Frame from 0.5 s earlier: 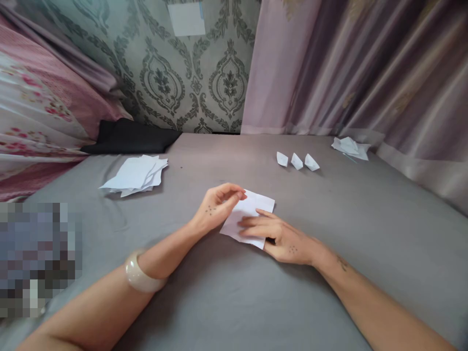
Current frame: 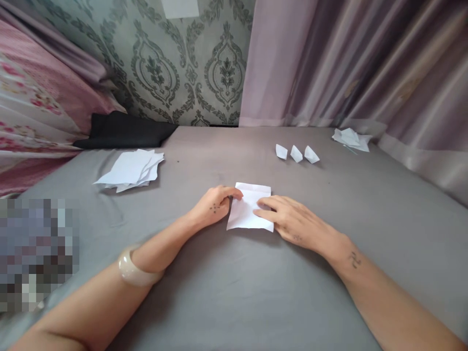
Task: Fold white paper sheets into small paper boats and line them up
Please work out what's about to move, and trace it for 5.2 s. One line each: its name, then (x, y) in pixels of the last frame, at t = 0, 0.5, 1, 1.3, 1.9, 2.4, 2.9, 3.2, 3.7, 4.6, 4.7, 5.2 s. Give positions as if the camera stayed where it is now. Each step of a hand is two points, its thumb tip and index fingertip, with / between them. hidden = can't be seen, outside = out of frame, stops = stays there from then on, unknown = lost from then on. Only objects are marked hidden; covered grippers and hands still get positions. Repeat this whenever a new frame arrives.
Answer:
white paper sheet: (250, 207) (253, 197) (253, 195) (252, 196) (252, 195) (252, 196) (254, 194) (262, 198) (249, 204) (244, 201) stops
left hand: (225, 200)/(243, 200) (233, 212)/(241, 210) (241, 196)/(235, 205) (241, 198)/(233, 206) (244, 201)/(246, 197) (243, 216)/(244, 207) (244, 204)/(243, 206) (248, 192)/(249, 196) (241, 194)/(240, 197) (230, 208)/(238, 205) (232, 208)/(238, 208) (236, 202)/(236, 208)
right hand: (278, 217)/(254, 218) (269, 210)/(261, 215) (268, 198)/(272, 212) (269, 199)/(276, 212) (257, 209)/(248, 195) (248, 220)/(258, 196) (261, 210)/(259, 196) (278, 185)/(272, 186) (272, 211)/(254, 187) (258, 214)/(245, 202) (259, 215)/(244, 204) (256, 201)/(255, 210)

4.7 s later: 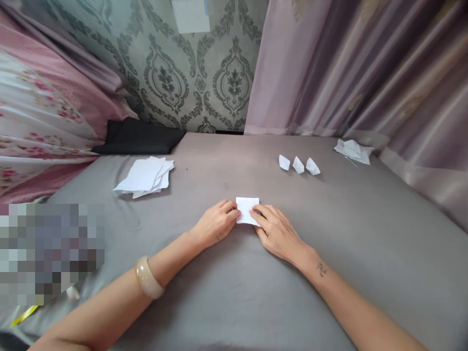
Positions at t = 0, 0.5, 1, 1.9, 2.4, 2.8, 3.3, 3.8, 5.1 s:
left hand: (237, 218)/(242, 217) (240, 213)/(240, 217) (239, 209)/(236, 219) (238, 209)/(235, 219) (240, 210)/(234, 219) (239, 210)/(235, 217) (233, 223)/(238, 220) (235, 232)/(239, 226) (240, 215)/(236, 203)
right hand: (261, 225)/(248, 214) (258, 212)/(258, 219) (256, 210)/(261, 219) (255, 211)/(261, 219) (255, 211)/(261, 217) (254, 220)/(239, 212) (248, 225)/(236, 209) (241, 213)/(236, 208) (257, 214)/(263, 201)

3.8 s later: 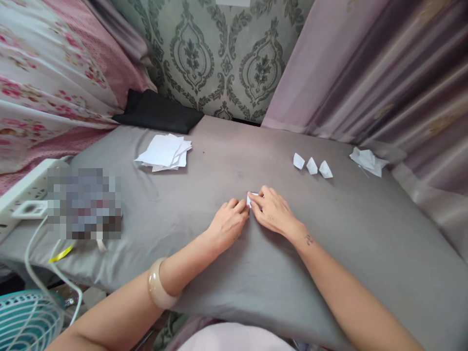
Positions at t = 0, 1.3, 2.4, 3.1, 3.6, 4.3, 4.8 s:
white paper sheet: (252, 200) (258, 201) (260, 192) (254, 195) (254, 196) (253, 193) (253, 193)
left hand: (246, 218)/(249, 214) (251, 204)/(250, 192) (245, 204)/(256, 196) (241, 206)/(252, 202) (252, 208)/(254, 211) (249, 205)/(252, 208) (250, 202)/(251, 206)
right hand: (254, 202)/(248, 197) (268, 206)/(274, 195) (271, 201)/(263, 199) (266, 210)/(255, 202) (268, 210)/(260, 203) (264, 199)/(263, 204) (263, 200)/(264, 204)

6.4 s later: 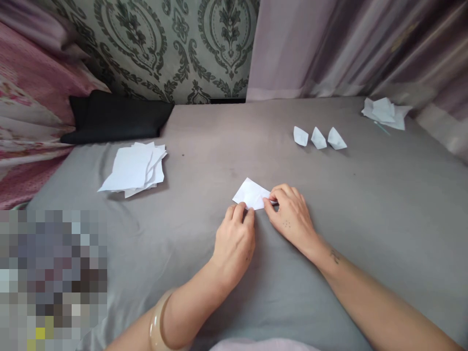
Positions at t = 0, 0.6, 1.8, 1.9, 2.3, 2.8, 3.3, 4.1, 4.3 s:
left hand: (247, 223)/(254, 211) (249, 226)/(254, 215) (246, 219)/(253, 218) (238, 206)/(244, 201) (239, 201)/(238, 186) (236, 227)/(247, 206) (250, 217)/(257, 215) (252, 203)/(250, 208) (252, 203)/(249, 208)
right hand: (266, 199)/(271, 203) (268, 199)/(274, 203) (261, 222)/(260, 202) (261, 221)/(259, 202) (263, 204)/(254, 194) (276, 215)/(256, 213) (275, 217)/(259, 217) (283, 216)/(260, 216) (285, 217)/(258, 213)

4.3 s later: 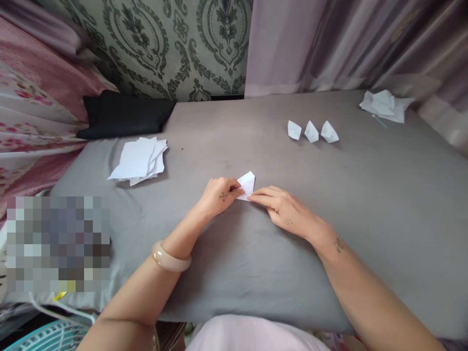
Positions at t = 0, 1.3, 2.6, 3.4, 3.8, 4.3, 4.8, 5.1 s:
left hand: (242, 191)/(240, 197) (236, 188)/(235, 193) (229, 203)/(227, 194) (228, 182)/(228, 184) (233, 186)/(235, 180) (234, 184)/(235, 187) (231, 194)/(232, 199) (239, 183)/(233, 178)
right hand: (271, 204)/(246, 201) (265, 204)/(243, 202) (262, 206)/(242, 203) (252, 203)/(241, 203) (248, 189)/(241, 176) (250, 185)/(248, 184) (255, 187)/(252, 193) (246, 183)/(246, 175)

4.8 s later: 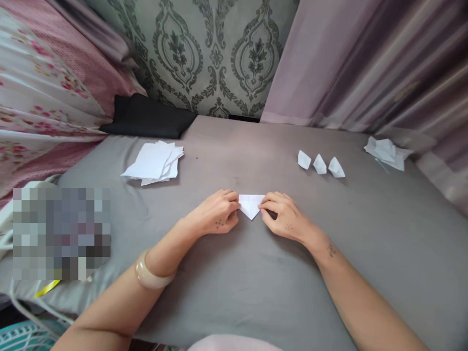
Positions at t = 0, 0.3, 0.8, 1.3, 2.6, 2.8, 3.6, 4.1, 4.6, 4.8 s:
white paper sheet: (251, 206) (251, 205) (251, 210) (253, 207) (253, 196) (254, 196) (253, 196) (254, 196) (257, 197) (255, 194)
left hand: (240, 212)/(239, 216) (247, 201)/(242, 195) (245, 204)/(243, 202) (249, 203)/(245, 206) (244, 202)/(241, 205) (241, 199)/(239, 199) (240, 196)/(237, 200) (239, 198)/(236, 200) (248, 206)/(256, 204) (249, 211)/(247, 210)
right hand: (263, 208)/(259, 213) (254, 203)/(255, 195) (258, 206)/(258, 204) (262, 204)/(258, 207) (264, 204)/(262, 207) (266, 201)/(265, 204) (267, 198)/(268, 206) (266, 198)/(269, 205) (274, 193)/(266, 192) (254, 208)/(245, 200)

